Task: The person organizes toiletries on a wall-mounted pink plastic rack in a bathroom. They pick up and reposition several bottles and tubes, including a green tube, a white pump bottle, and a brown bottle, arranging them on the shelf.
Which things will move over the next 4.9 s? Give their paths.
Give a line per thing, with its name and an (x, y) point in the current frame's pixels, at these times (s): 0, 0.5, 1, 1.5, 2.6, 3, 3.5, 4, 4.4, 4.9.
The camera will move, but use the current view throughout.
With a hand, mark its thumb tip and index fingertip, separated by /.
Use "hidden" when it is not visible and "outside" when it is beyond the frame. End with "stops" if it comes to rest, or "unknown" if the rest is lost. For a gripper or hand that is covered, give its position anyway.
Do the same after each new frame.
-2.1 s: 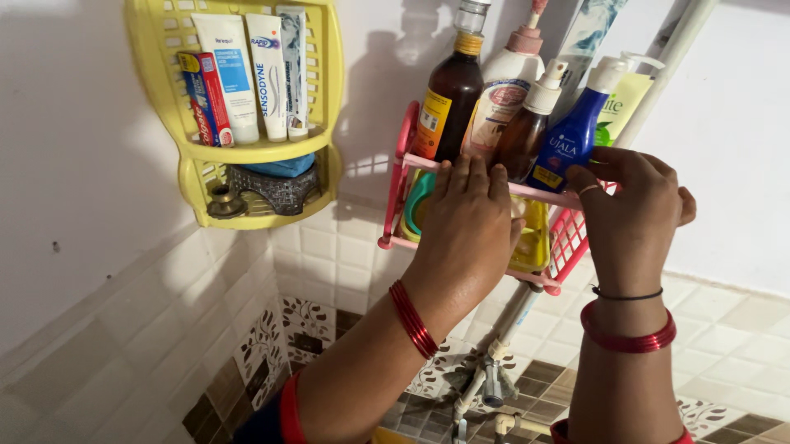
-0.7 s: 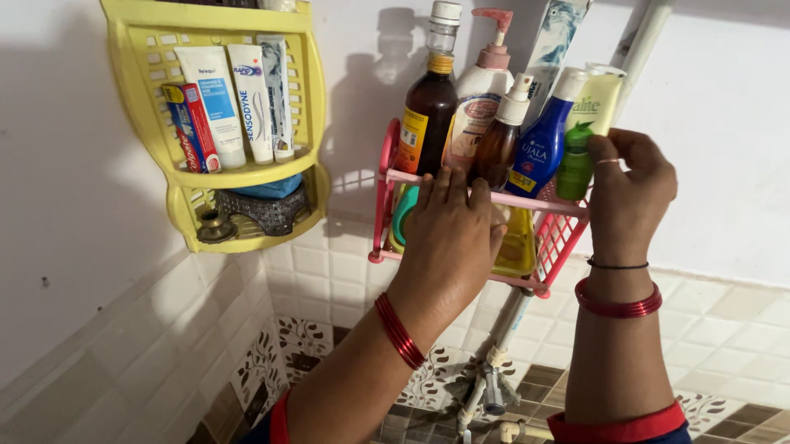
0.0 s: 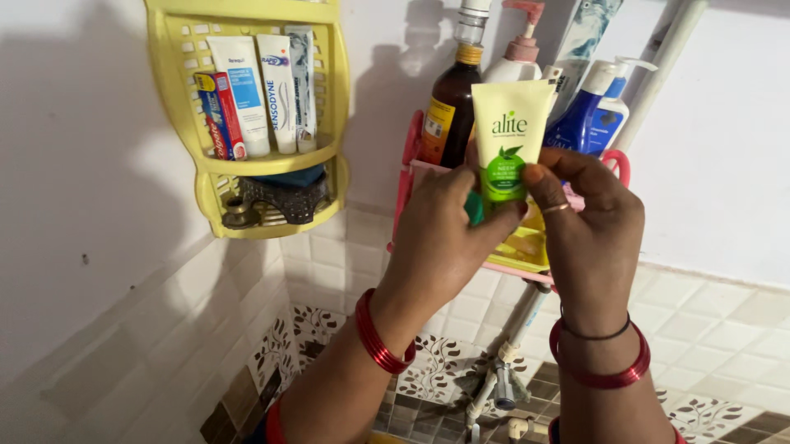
green Alite tube: (507, 141) (457, 138) (482, 135) (503, 140) (568, 127) (584, 124) (553, 116) (541, 121) (542, 117) (550, 113)
white pump bottle with blue label: (607, 121) (607, 121) (607, 121) (607, 121) (634, 80) (671, 88) (687, 137) (670, 152) (686, 158) (596, 176)
small brown spray bottle with white nozzle: (554, 79) (525, 123) (629, 119) (617, 140) (599, 147) stops
left hand: (522, 207)/(495, 188) (475, 197)/(447, 187) (490, 197)/(461, 186) (507, 201)/(481, 193) (549, 185)/(516, 179) (560, 179)/(526, 172) (543, 163)/(515, 155) (533, 163)/(508, 132) (530, 164)/(504, 130) (587, 201)/(555, 175)
right hand: (541, 173)/(547, 161) (506, 142)/(540, 142) (606, 137)/(650, 126) (608, 148)/(635, 139) (618, 131)/(620, 100) (672, 89)/(696, 67) (721, 129)/(716, 138) (694, 143)/(718, 119) (708, 152)/(728, 129) (630, 172)/(628, 143)

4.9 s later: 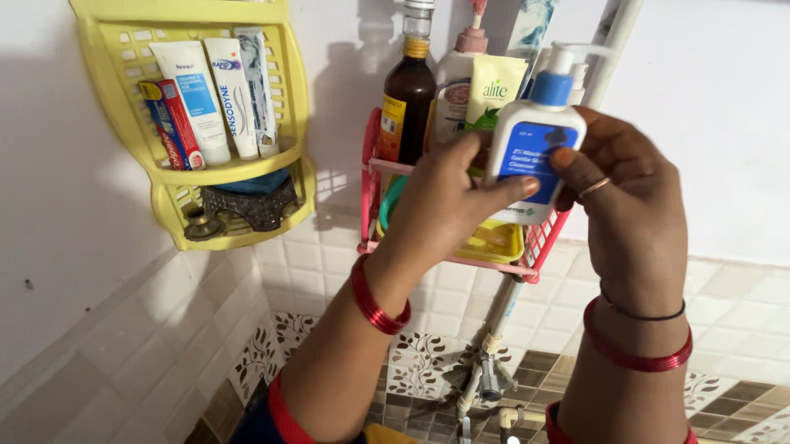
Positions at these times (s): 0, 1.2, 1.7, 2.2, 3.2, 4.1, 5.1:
green Alite tube: (492, 99) (492, 99) (492, 99) (492, 99) (492, 99) (489, 102) (474, 107)
white pump bottle with blue label: (533, 158) (492, 163) (532, 162) (619, 152) (554, 143) (560, 123) (560, 123)
small brown spray bottle with white nozzle: (578, 81) (551, 130) (554, 103) (557, 68) stops
left hand: (537, 186)/(507, 164) (494, 189)/(469, 171) (530, 190)/(507, 163) (522, 178)/(501, 133) (447, 182)/(434, 144) (495, 160)/(460, 88) (480, 160)/(445, 85)
right hand: (576, 155)/(572, 127) (550, 113)/(557, 101) (600, 133)/(589, 121) (654, 154)/(650, 140) (582, 137)/(581, 124) (516, 152)/(548, 127) (517, 161)/(537, 136)

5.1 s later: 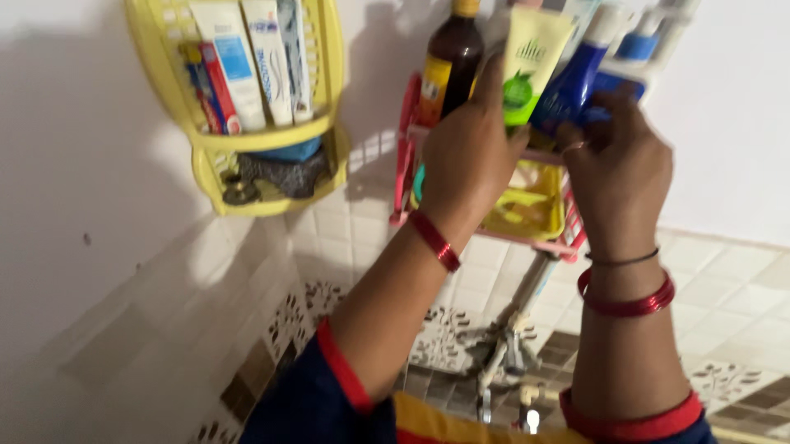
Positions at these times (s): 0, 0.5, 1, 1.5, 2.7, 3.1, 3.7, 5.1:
green Alite tube: (527, 69) (522, 74) (526, 73) (532, 74) (523, 90) stops
blue Ujala bottle: (571, 89) (556, 102) (570, 95) (575, 91) (562, 106) stops
left hand: (527, 129)/(496, 46) (518, 133)/(490, 76) (525, 131)/(491, 104) (530, 133)/(496, 99) (474, 104)/(417, 43) (468, 100)/(408, 29) (472, 104)/(400, 24) (463, 105)/(395, 13)
right hand: (567, 131)/(592, 104) (558, 138)/(583, 115) (564, 141)/(597, 112) (573, 137)/(608, 116) (584, 133)/(599, 134) (586, 134)/(598, 141) stops

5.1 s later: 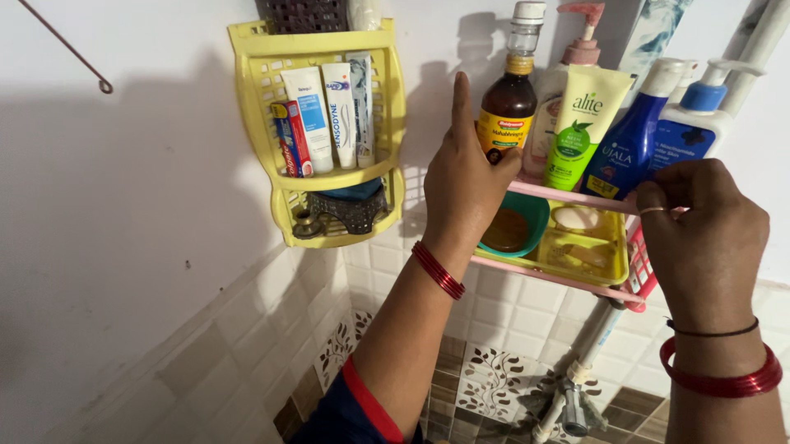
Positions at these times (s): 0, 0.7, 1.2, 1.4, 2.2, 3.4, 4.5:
left hand: (517, 151)/(454, 72) (504, 191)/(486, 152) (545, 216)/(536, 190) (539, 225)/(533, 195) (512, 275)/(511, 250) (579, 260)/(574, 187) (590, 265)/(595, 195)
right hand: (649, 183)/(663, 186) (677, 199)/(682, 194) (702, 219)/(704, 214) (720, 226)/(722, 221) (611, 289)/(615, 281) (632, 273)/(672, 222) (632, 284)/(683, 217)

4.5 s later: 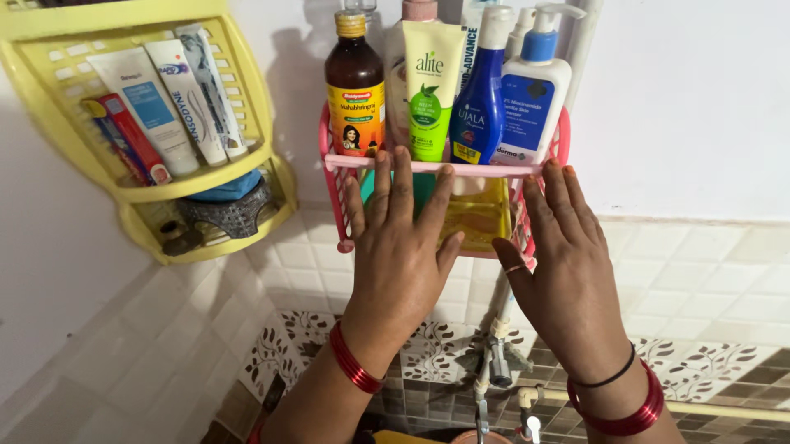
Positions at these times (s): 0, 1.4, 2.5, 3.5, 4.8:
left hand: (459, 235)/(447, 163) (472, 213)/(449, 156) (495, 221)/(476, 165) (482, 224)/(466, 173) (489, 239)/(474, 193)
right hand: (500, 246)/(531, 174) (530, 246)/(549, 178) (525, 239)/(541, 174) (508, 209)/(526, 172) (565, 198)/(575, 183)

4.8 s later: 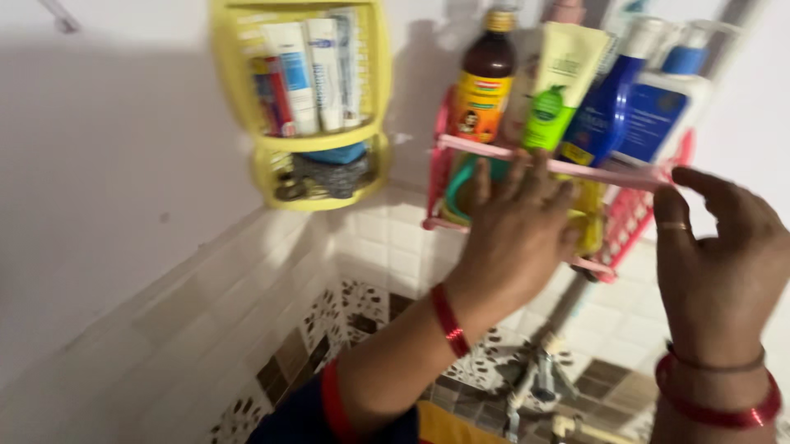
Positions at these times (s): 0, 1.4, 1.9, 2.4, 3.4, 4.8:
left hand: (578, 228)/(571, 181) (495, 239)/(482, 216) unknown
right hand: (669, 200)/(683, 187) (578, 255)/(576, 242) unknown

